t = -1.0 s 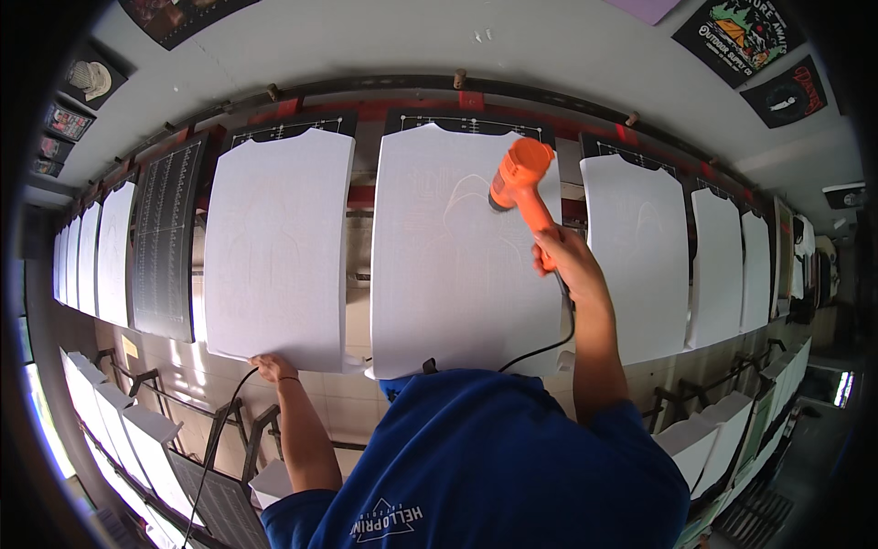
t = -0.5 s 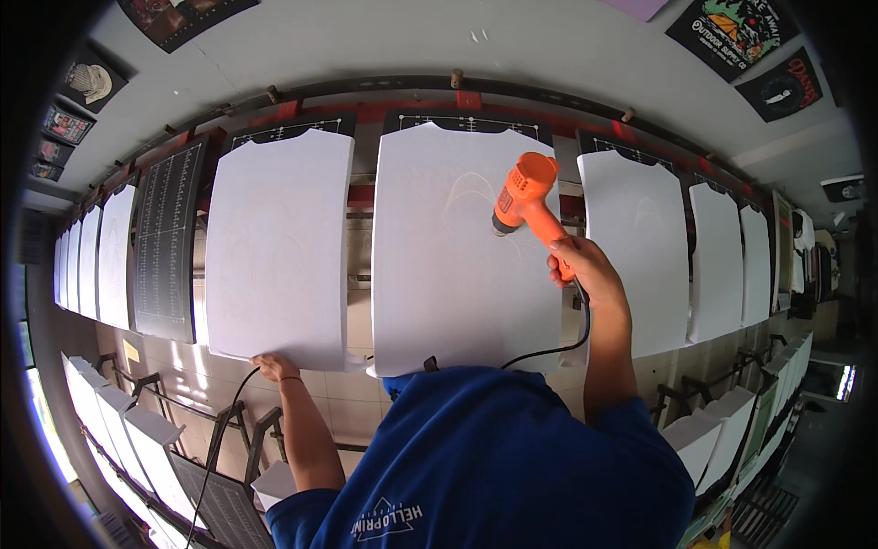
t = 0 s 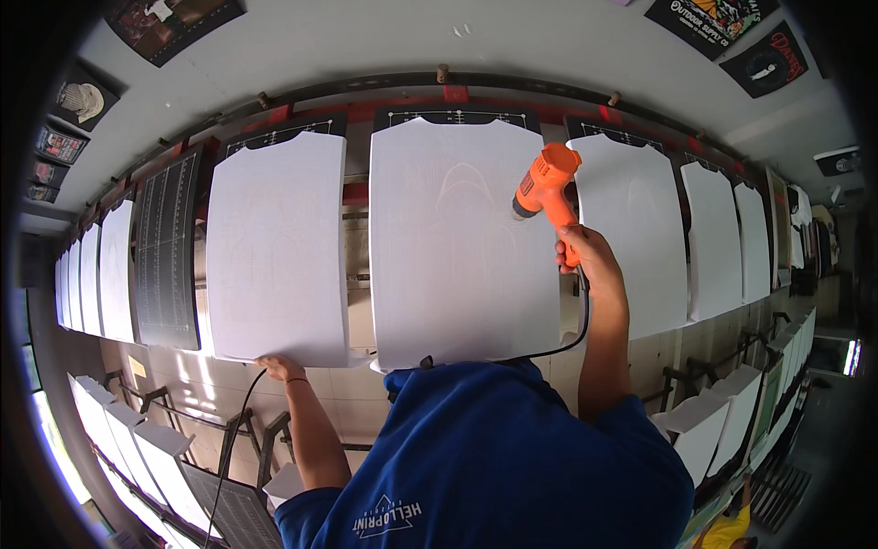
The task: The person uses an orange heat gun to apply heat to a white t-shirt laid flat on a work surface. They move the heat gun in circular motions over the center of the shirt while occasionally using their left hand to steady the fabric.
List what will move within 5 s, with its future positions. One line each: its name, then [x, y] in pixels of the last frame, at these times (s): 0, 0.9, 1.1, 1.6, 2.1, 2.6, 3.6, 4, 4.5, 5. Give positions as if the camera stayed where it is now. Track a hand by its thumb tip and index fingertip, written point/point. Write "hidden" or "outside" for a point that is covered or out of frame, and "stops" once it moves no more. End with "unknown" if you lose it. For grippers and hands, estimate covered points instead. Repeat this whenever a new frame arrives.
orange heat gun: [549, 191] [502, 175] [478, 157] [430, 209] [403, 238] [479, 205] [423, 224] [555, 217] [440, 225] [495, 224]
right hand: [563, 227]/[558, 239] [517, 217]/[515, 230] [491, 201]/[490, 212] [456, 256]/[458, 263] [442, 280]/[447, 285] [503, 253]/[503, 260] [451, 275]/[453, 283] [561, 261]/[557, 268] [463, 277]/[463, 285] [517, 275]/[514, 282]

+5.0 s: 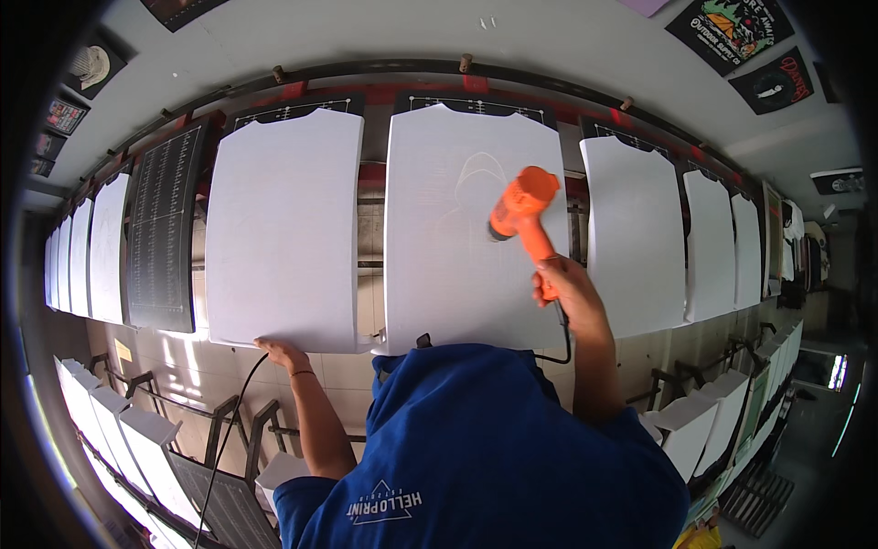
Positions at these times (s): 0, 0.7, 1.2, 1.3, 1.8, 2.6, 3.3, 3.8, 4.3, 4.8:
orange heat gun: [523, 211] [470, 219] [501, 224] [554, 228] [563, 233] [498, 238] [489, 241] [430, 242] [564, 240] [569, 252]
left hand: [259, 337]/[257, 336] [261, 338]/[255, 337] [275, 334]/[261, 336] [265, 328]/[279, 324] [257, 339]/[284, 333] [258, 338]/[287, 334] [260, 336]/[288, 335] [259, 337]/[289, 335] [258, 340]/[287, 334] [269, 333]/[256, 330]
right hand: [542, 262]/[537, 270] [495, 275]/[491, 282] [526, 276]/[518, 281] [570, 279]/[560, 284] [577, 282]/[569, 291] [528, 290]/[523, 296] [519, 293]/[515, 299] [466, 290]/[462, 293] [579, 287]/[571, 294] [584, 298]/[574, 304]

